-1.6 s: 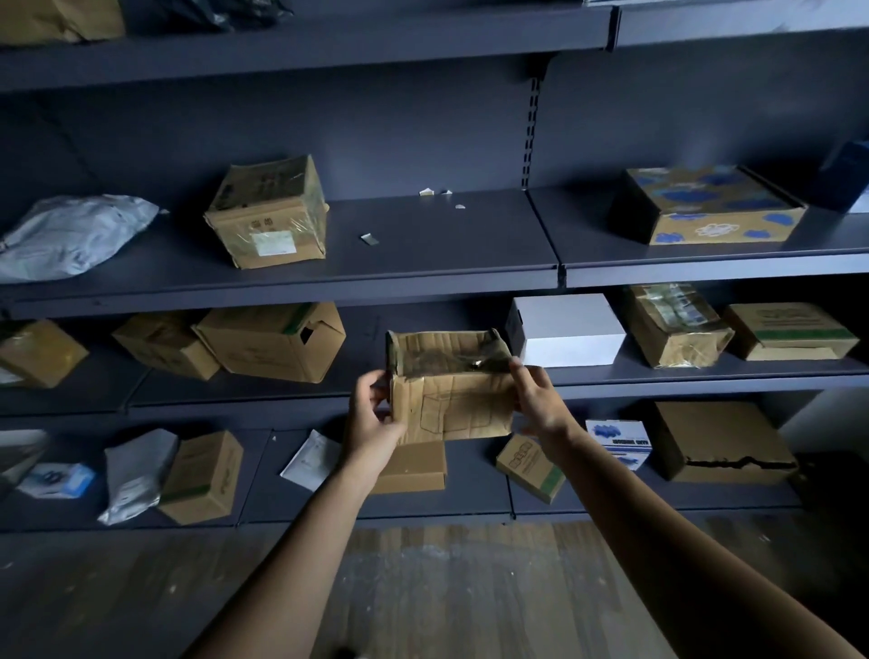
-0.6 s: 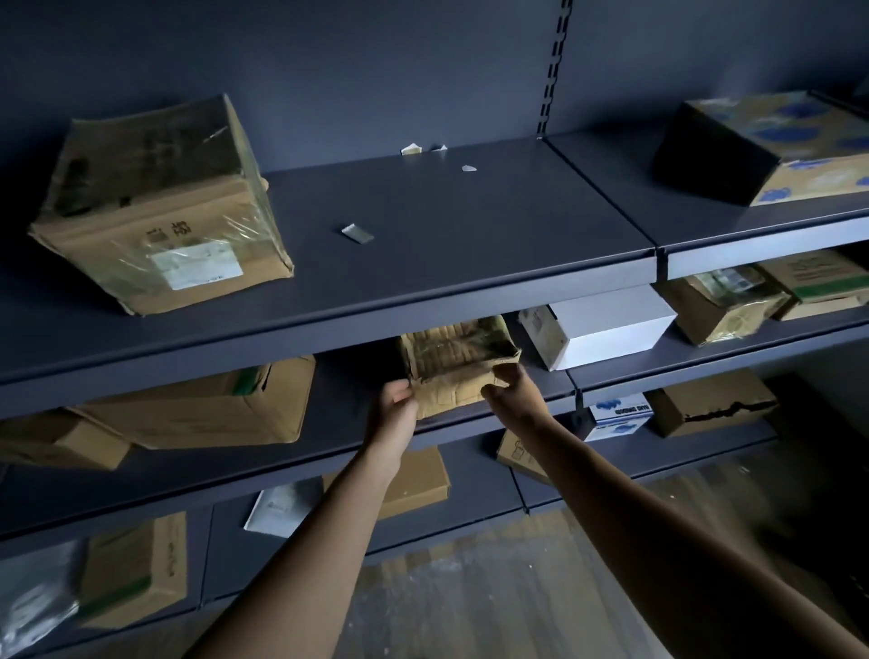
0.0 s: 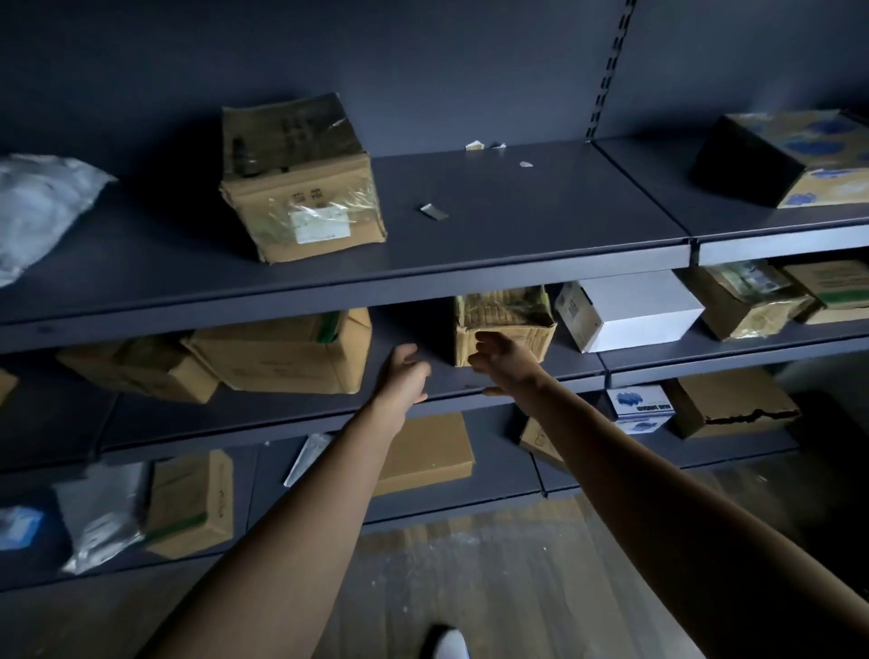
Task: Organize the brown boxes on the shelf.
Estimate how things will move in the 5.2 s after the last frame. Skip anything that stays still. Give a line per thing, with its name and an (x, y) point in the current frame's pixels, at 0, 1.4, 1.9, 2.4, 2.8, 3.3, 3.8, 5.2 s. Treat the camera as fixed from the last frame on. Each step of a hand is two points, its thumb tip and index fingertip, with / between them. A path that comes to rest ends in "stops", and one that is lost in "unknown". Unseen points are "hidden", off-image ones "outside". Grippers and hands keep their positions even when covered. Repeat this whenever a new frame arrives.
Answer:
brown box with green stripe and green top: (282, 353) (287, 358) (281, 372) (282, 391) (291, 425) (274, 469) (197, 501) (222, 486)
left hand: (422, 370)/(417, 345) (199, 361)/(202, 342) (219, 376)/(222, 382) (261, 420)/(261, 417) (248, 473)/(235, 468) (217, 559)/(169, 499) (71, 621)/(52, 528) (105, 556)/(135, 505)
right hand: (472, 358)/(474, 337) (312, 359)/(350, 324) (299, 374)/(324, 379) (327, 379)/(358, 357) (319, 427)/(350, 417) (335, 456)/(328, 462) (184, 567)/(289, 507) (219, 528)/(295, 491)

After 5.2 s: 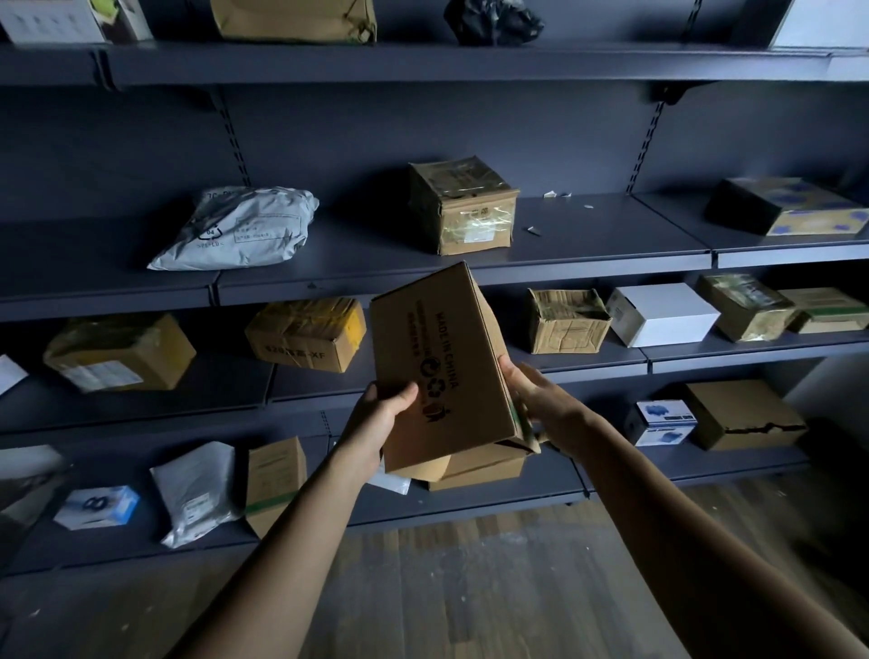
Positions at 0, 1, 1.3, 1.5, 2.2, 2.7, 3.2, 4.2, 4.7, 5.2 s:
brown box with green stripe and green top: (445, 371) (453, 373) (443, 374) (443, 376) (445, 379) (457, 410) (456, 404) (469, 369) (466, 388) (442, 354)
left hand: (422, 378)/(401, 376) (436, 379)/(423, 374) (419, 379)/(415, 373) (422, 372)/(407, 390) (401, 352)/(398, 376) (383, 399)/(410, 413) (401, 362)/(409, 397) (433, 429)/(408, 383) (440, 379)/(419, 369) (418, 351)/(399, 333)
right hand: (495, 355)/(496, 371) (484, 361)/(487, 345) (506, 351)/(487, 347) (500, 353)/(483, 368) (481, 355)/(476, 359) (494, 364)/(494, 387) (496, 386)/(497, 365) (512, 413)/(520, 383) (493, 394)/(496, 376) (471, 360)/(478, 332)

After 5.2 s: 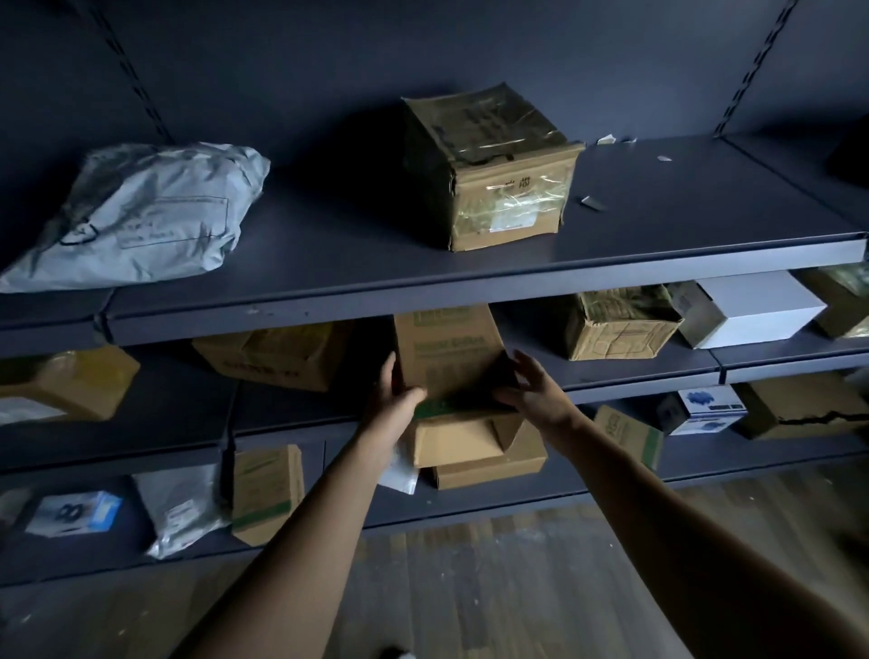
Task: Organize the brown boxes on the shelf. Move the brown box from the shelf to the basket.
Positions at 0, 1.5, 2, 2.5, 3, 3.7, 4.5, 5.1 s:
brown box with green stripe and green top: (455, 378) (469, 343) stops
yellow-taped brown box printed 820-XF: (272, 356) (263, 357) (256, 358) (258, 383) (237, 445) (153, 477) (136, 467) (151, 461)
left hand: (421, 389)/(395, 356) (253, 369)/(247, 356) (213, 353)/(205, 339) (200, 384)/(202, 388) (131, 441)/(140, 449) (137, 475)/(168, 510) outside/(66, 479) (54, 490)/(120, 496)
right hand: (496, 399)/(505, 353) (321, 375)/(332, 345) (294, 361)/(326, 356) (308, 379)/(332, 382) (321, 404)/(345, 420) (207, 461)/(287, 446) (215, 462)/(246, 469) (183, 462)/(276, 457)

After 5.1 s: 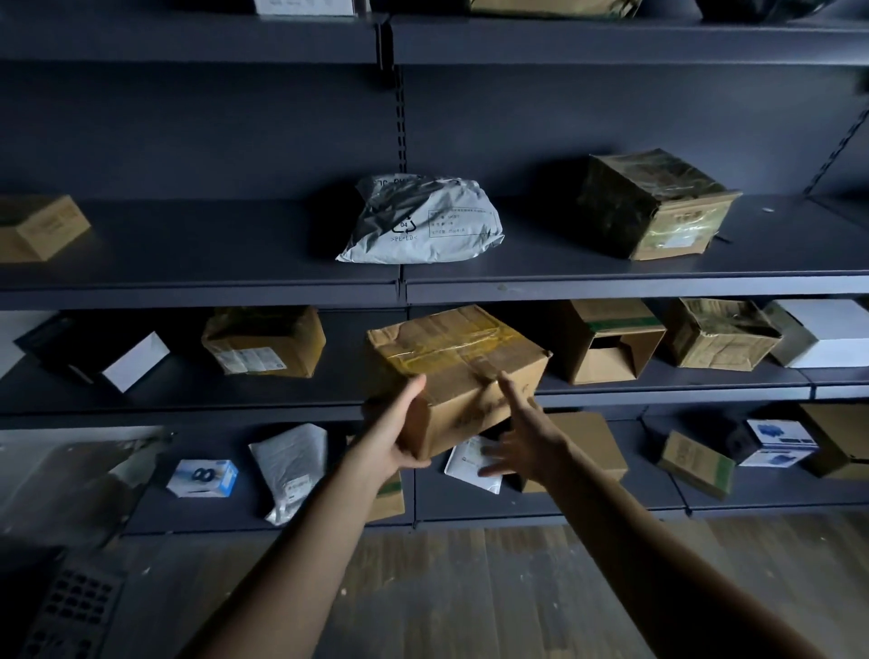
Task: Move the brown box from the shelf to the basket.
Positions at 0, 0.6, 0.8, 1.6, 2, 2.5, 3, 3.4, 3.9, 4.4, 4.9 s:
yellow-taped brown box printed 820-XF: (456, 374) (467, 402) (465, 405) (438, 373) (445, 384) (450, 381) (611, 439) outside outside outside outside
left hand: (433, 373)/(410, 404) (384, 367)/(397, 405) (413, 352)/(415, 401) (441, 360)/(427, 387) (394, 355)/(364, 359) (423, 377)/(373, 378) (586, 437)/(497, 392) outside/(754, 418) outside outside outside
right hand: (496, 369)/(507, 392) (506, 374)/(505, 414) (500, 372)/(497, 407) (480, 369)/(503, 368) (511, 365)/(511, 391) (520, 349)/(508, 365) (644, 442)/(686, 422) outside outside outside outside

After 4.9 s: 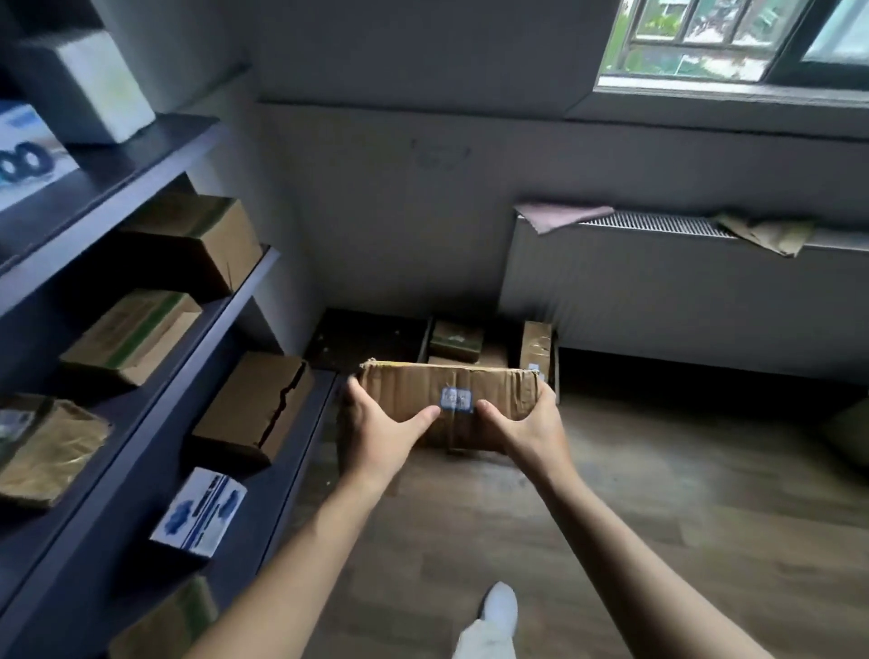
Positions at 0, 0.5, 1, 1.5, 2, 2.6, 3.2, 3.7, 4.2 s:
yellow-taped brown box printed 820-XF: (449, 405) (497, 305) (492, 306) (507, 330) (509, 336) (508, 294) (508, 294) hidden hidden
left hand: (435, 404)/(355, 373) (487, 311)/(434, 299) (487, 319)/(465, 318) (511, 352)/(493, 354) (505, 356)/(491, 359) (482, 275)/(475, 279) (410, 252)/(394, 254) outside unknown
right hand: (474, 401)/(515, 382) (513, 306)/(537, 295) (505, 297)/(520, 282) (508, 317)/(508, 301) (512, 336)/(508, 324) (491, 262)/(493, 258) (420, 223)/(401, 218) outside unknown

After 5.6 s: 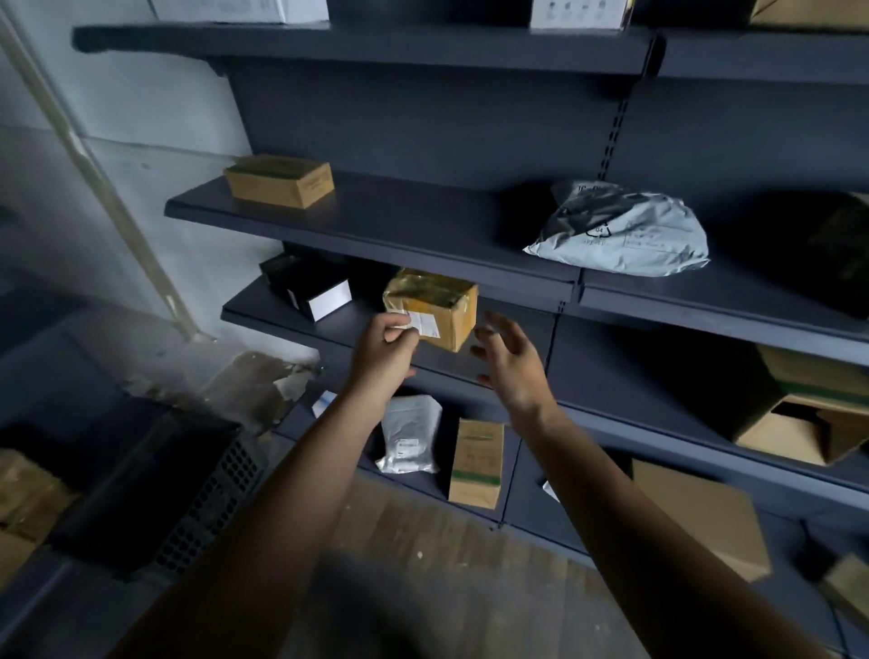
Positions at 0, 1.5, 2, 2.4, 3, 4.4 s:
yellow-taped brown box with white shipping label: (430, 308) (403, 340) (397, 333) (398, 320) (387, 321) (388, 293)
left hand: (408, 329)/(409, 321) (367, 311)/(369, 303) (348, 280)/(347, 274) (334, 283)/(335, 277) (307, 310)/(303, 311) (309, 301)/(318, 298)
right hand: (481, 327)/(481, 313) (415, 315)/(429, 320) (408, 315)/(433, 298) (406, 295)/(431, 295) (385, 277)/(422, 280) (366, 264)/(386, 258)

